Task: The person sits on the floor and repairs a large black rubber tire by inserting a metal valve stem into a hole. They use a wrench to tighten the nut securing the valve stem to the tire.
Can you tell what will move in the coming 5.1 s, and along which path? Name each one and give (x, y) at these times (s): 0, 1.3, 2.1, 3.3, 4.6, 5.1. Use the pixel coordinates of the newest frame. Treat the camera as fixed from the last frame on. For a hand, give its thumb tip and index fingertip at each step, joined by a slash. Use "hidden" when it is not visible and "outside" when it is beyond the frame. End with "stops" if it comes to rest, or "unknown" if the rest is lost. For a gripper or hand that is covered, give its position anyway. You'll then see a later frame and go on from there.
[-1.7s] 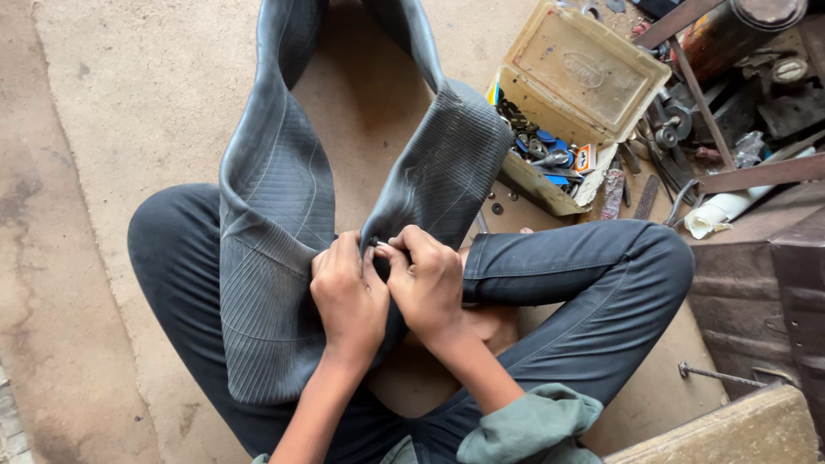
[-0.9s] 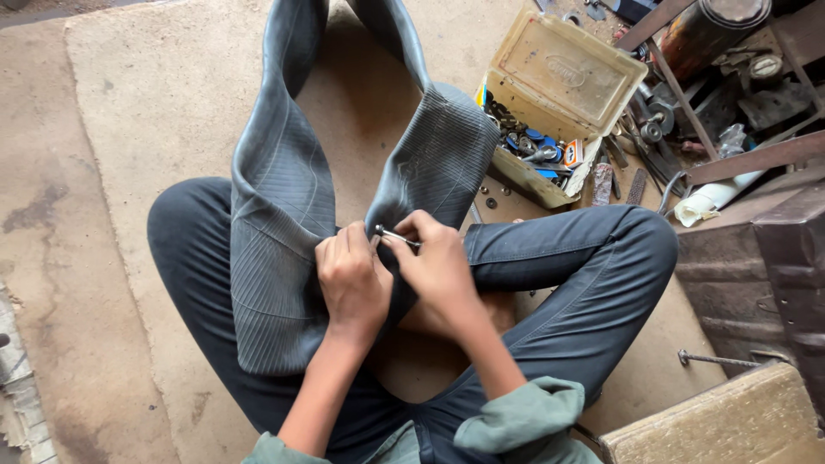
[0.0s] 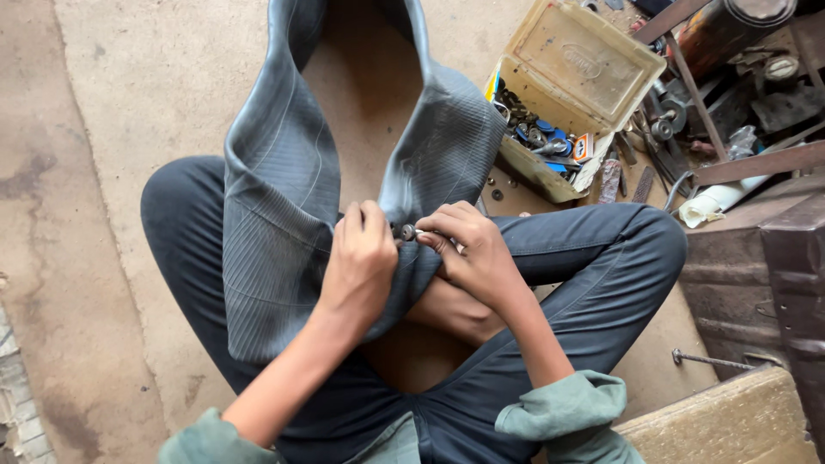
black rubber inner tube: (419, 168) (425, 190) (439, 194) (444, 210) (440, 197) (433, 192)
metal valve stem: (410, 232) (419, 269) (425, 272) (440, 293) (434, 268) (464, 274)
left hand: (388, 240)/(377, 224) (407, 276)/(379, 280) (414, 282)/(399, 264) (440, 302)/(437, 288) (428, 281)/(428, 256) (424, 286)/(405, 234)
right hand: (424, 239)/(425, 230) (427, 274)/(433, 279) (428, 278)/(430, 280) (455, 303)/(467, 292) (441, 272)/(443, 285) (449, 294)/(449, 278)

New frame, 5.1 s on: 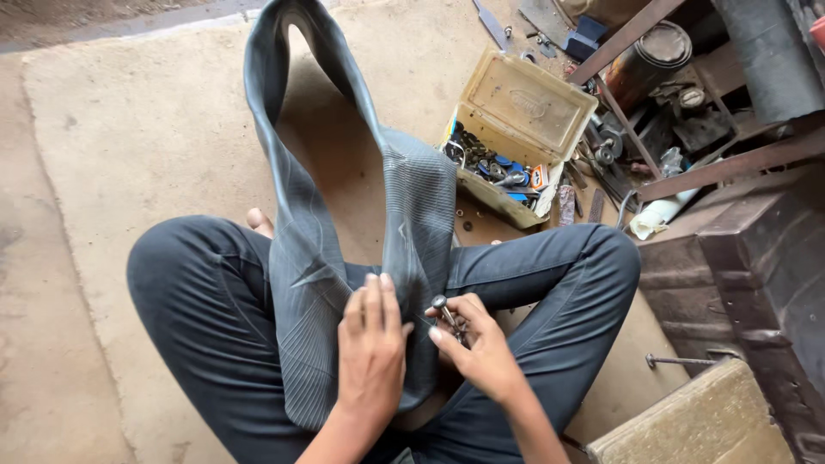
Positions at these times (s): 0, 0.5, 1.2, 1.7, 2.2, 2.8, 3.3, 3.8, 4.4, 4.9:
black rubber inner tube: (406, 235) (408, 227) (410, 239) (406, 234) (404, 233) (391, 237) (385, 238) (382, 238) (388, 234) (379, 244)
metal valve stem: (443, 309) (438, 341) (426, 315) (419, 298) (406, 310) (390, 311) (374, 311) (374, 308) (382, 307) (366, 311)
small metal valve key tool: (459, 330) (463, 346) (448, 333) (438, 324) (437, 306) (410, 307) (393, 310) (401, 313) (395, 296) (396, 294)
left hand: (406, 325)/(384, 277) (431, 348)/(433, 316) (450, 376)/(443, 359) (386, 301)/(378, 280) (395, 324)/(382, 285) (380, 318)/(376, 296) (363, 315)/(356, 291) (363, 312)/(352, 287) (380, 320)/(366, 302) (358, 317)/(351, 299)
right hand: (432, 331)/(430, 315) (444, 355)/(438, 330) (453, 354)/(451, 343) (442, 322)/(434, 302) (427, 312)/(424, 308) (411, 309)/(409, 303) (390, 311)/(398, 309) (390, 316)/(400, 313) (402, 297)/(400, 291) (384, 307)/(394, 301)

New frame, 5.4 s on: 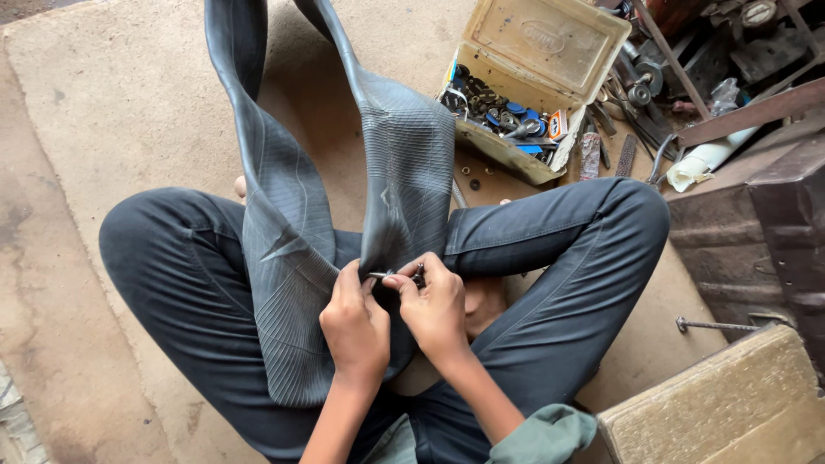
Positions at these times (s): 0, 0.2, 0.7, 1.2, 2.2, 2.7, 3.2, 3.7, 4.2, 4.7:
black rubber inner tube: (389, 201) (392, 201) (394, 200) (397, 196) (443, 157) (452, 157) (476, 129) (476, 122) (414, 146) (393, 159)
metal valve stem: (379, 275) (382, 276) (387, 276) (395, 274) (446, 219) (456, 213) (483, 181) (486, 167) (422, 188) (414, 190)
small metal valve key tool: (415, 276) (415, 283) (417, 279) (419, 286) (462, 233) (485, 225) (501, 198) (496, 190) (436, 203) (446, 208)
left hand: (366, 283)/(358, 260) (367, 286)/(361, 259) (374, 285)/(365, 258) (383, 287)/(369, 251) (430, 217)/(419, 199) (443, 212)/(437, 203) (468, 177)/(460, 174) (472, 174)/(471, 166) (405, 202)/(405, 194) (394, 203)/(394, 194)
right hand: (392, 275)/(404, 279) (396, 276)/(407, 282) (397, 289)/(413, 281) (402, 282)/(413, 283) (449, 228)/(467, 231) (464, 220)/(475, 225) (488, 188)/(501, 196) (481, 176)/(495, 191) (426, 196)/(437, 205) (421, 199)/(429, 211)

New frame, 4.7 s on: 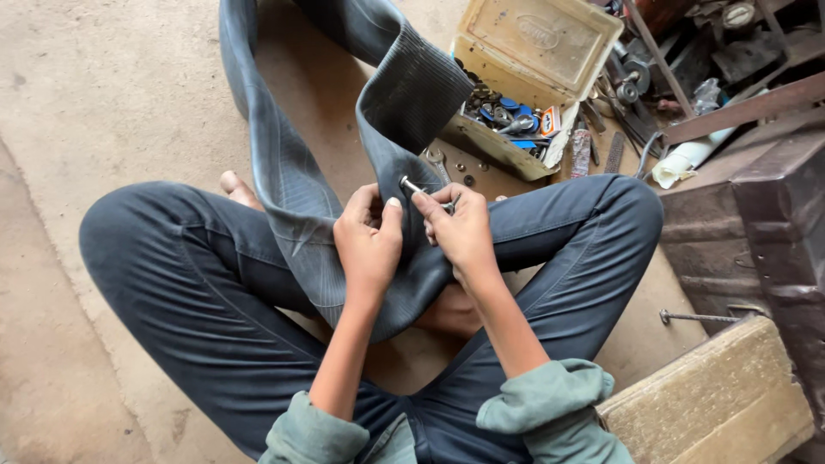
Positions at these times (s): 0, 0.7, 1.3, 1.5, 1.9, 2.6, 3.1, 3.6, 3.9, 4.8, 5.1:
black rubber inner tube: (392, 155) (406, 155) (426, 170) (415, 169) (413, 162) (420, 160) (409, 169) (393, 161) (392, 157) (391, 154) (396, 148)
metal valve stem: (411, 186) (434, 201) (434, 223) (423, 218) (421, 213) (426, 211) (423, 216) (404, 209) (405, 206) (409, 192) (408, 185)
small metal valve key tool: (443, 205) (472, 199) (466, 199) (451, 212) (451, 220) (442, 222) (450, 185) (434, 203) (433, 208) (426, 203) (419, 193)
left hand: (392, 200)/(392, 190) (420, 207)/(400, 185) (430, 235)/(418, 226) (415, 219)/(407, 221) (409, 213)/(403, 213) (413, 209)/(404, 212) (426, 227)/(414, 212) (393, 208)/(376, 221) (396, 206)/(380, 219) (394, 190)/(377, 211) (389, 197)/(386, 197)
right hand: (418, 195)/(426, 208) (450, 213)/(456, 202) (453, 214)/(456, 210) (438, 219)/(448, 214) (432, 218)/(446, 220) (432, 220)/(442, 225) (439, 213)/(445, 209) (417, 208)/(428, 207) (417, 208)/(431, 211) (415, 198)/(425, 201) (409, 195)/(418, 199)

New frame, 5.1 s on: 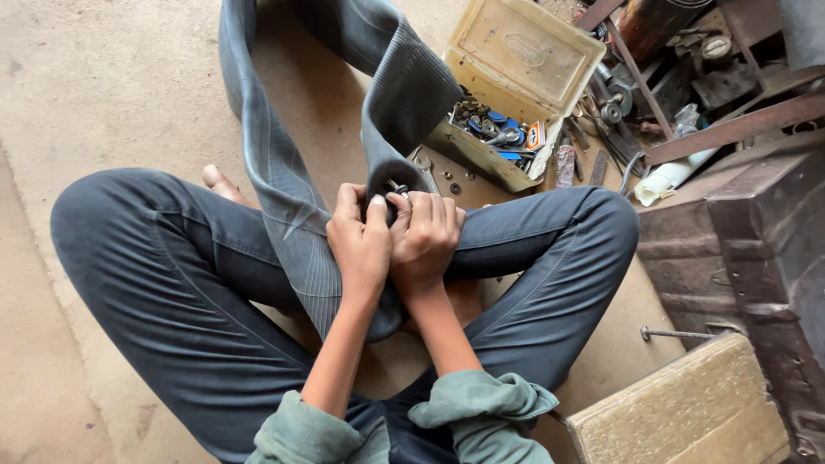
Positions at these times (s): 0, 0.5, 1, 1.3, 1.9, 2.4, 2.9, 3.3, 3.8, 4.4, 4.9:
black rubber inner tube: (384, 148) (369, 150) (427, 167) (439, 175) (439, 178) (438, 174) (434, 178) (436, 167) (455, 167) (468, 178) (460, 179)
metal valve stem: (394, 186) (379, 187) (437, 209) (444, 228) (438, 228) (442, 228) (441, 232) (455, 248) (462, 240) (475, 258) (485, 270)
small metal valve key tool: (405, 193) (436, 201) (472, 210) (493, 238) (479, 240) (474, 237) (472, 241) (471, 258) (488, 261) (503, 264) (498, 270)
left hand: (375, 197)/(373, 197) (359, 201)/(365, 202) (434, 239)/(406, 184) (422, 252)/(418, 221) (428, 243)/(428, 223) (424, 232)/(431, 223) (424, 228)/(410, 176) (426, 254)/(447, 232) (447, 241)/(459, 226) (476, 270)/(480, 259) (465, 273)/(475, 264)
right hand: (395, 195)/(404, 200) (375, 194)/(385, 201) (451, 211)/(460, 213) (461, 235)/(463, 241) (444, 247)/(444, 224) (429, 235)/(437, 213) (455, 250)/(465, 232) (470, 268)/(477, 247) (494, 269)/(485, 254) (497, 272)/(500, 291) (487, 281)/(500, 297)

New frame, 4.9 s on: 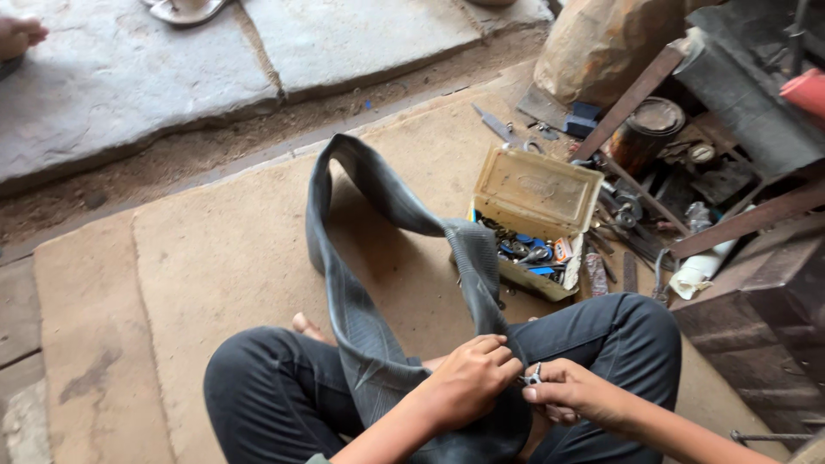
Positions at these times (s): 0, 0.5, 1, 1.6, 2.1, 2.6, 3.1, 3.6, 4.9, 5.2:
black rubber inner tube: (481, 296) (481, 306) (468, 308) (467, 314) (460, 315) (462, 312) (470, 310) (473, 309) (434, 278) (445, 284)
metal valve stem: (521, 379) (514, 382) (508, 385) (509, 387) (500, 380) (505, 384) (510, 385) (508, 384) (398, 303) (417, 318)
small metal valve key tool: (535, 378) (527, 385) (523, 392) (525, 390) (521, 383) (534, 388) (535, 390) (554, 421) hidden hidden
left hand: (501, 383)/(509, 373) (512, 388)/(504, 378) (493, 391)/(497, 378) (502, 394)/(494, 379) (499, 394)/(487, 377) (503, 394)/(488, 379) (508, 398)/(493, 383) (514, 398)/(493, 381) (409, 313)/(397, 298) (419, 330)/(414, 311)
right hand: (527, 391)/(544, 407) (564, 402)/(549, 385) (521, 381)/(532, 406) (537, 405)/(543, 395) (538, 348)/(539, 401) (529, 399)/(532, 386) (530, 395)/(534, 404) (568, 416)/(553, 404) (592, 272)/(590, 262) (503, 316)/(504, 301)

